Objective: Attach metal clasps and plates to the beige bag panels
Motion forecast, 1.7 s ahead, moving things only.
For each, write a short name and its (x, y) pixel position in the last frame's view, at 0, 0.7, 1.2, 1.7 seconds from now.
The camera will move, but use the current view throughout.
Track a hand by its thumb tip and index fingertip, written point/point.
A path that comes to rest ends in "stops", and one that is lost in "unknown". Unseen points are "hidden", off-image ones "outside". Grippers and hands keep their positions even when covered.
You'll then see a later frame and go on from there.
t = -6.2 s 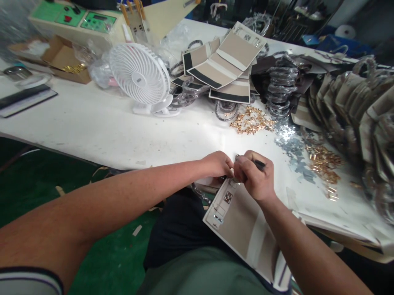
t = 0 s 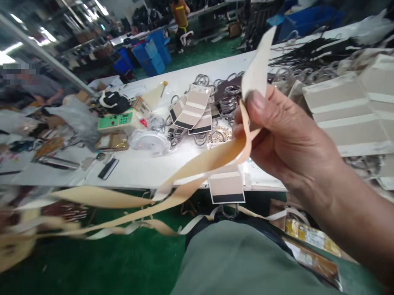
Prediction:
tan tape strip: (203, 168) (138, 194) (152, 200) (152, 197)
right hand: (245, 92)/(253, 107) (133, 176)/(145, 178) (145, 178)/(156, 181) (124, 195)/(138, 192)

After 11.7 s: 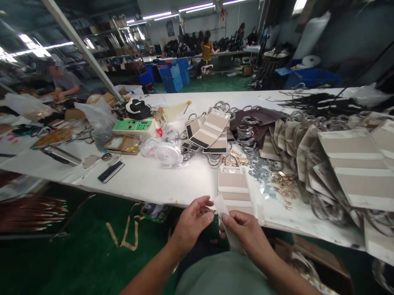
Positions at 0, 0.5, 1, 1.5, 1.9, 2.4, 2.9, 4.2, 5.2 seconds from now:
tan tape strip: (229, 228) (216, 203) (214, 206) (229, 189) (230, 197) (230, 199) (233, 193) (230, 197) (232, 201)
left hand: (212, 210)/(210, 199) (219, 200)/(219, 193) (217, 187)/(223, 187) (228, 173)/(231, 179) (229, 180)/(231, 183) (230, 185)/(231, 184) (235, 181)/(233, 175) (230, 182)/(233, 185) (229, 185)/(229, 186)
right hand: (223, 215)/(223, 228) (217, 206)/(216, 214) (220, 186)/(219, 189) (235, 175)/(235, 177) (242, 166)/(242, 170) (241, 165)/(243, 166) (236, 177)/(235, 178) (235, 166)/(236, 170) (241, 161)/(241, 163)

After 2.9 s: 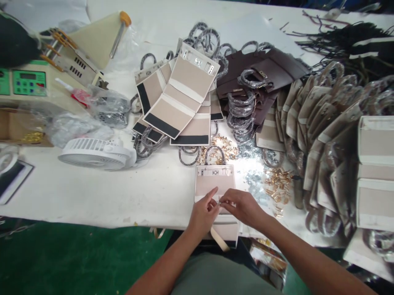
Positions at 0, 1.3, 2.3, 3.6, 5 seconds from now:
tan tape strip: (217, 236) (212, 236) (214, 233) (217, 251) (209, 245)
left hand: (219, 207)/(217, 189) (213, 204)/(217, 207) (211, 204)/(210, 200) (217, 217)/(218, 218) (208, 209)/(210, 213)
right hand: (222, 204)/(220, 204) (220, 175)/(221, 179) (231, 168)/(230, 169) (220, 212)/(221, 213) (200, 168)/(206, 171)

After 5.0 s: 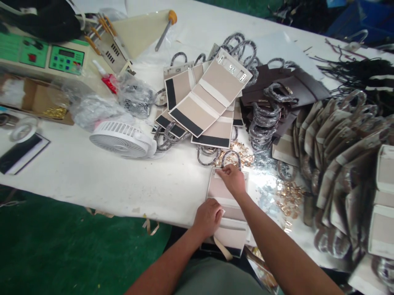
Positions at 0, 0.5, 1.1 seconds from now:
tan tape strip: (220, 245) (223, 246) (229, 247)
right hand: (218, 168)/(223, 171) (217, 173)/(222, 174) (232, 170)/(237, 176)

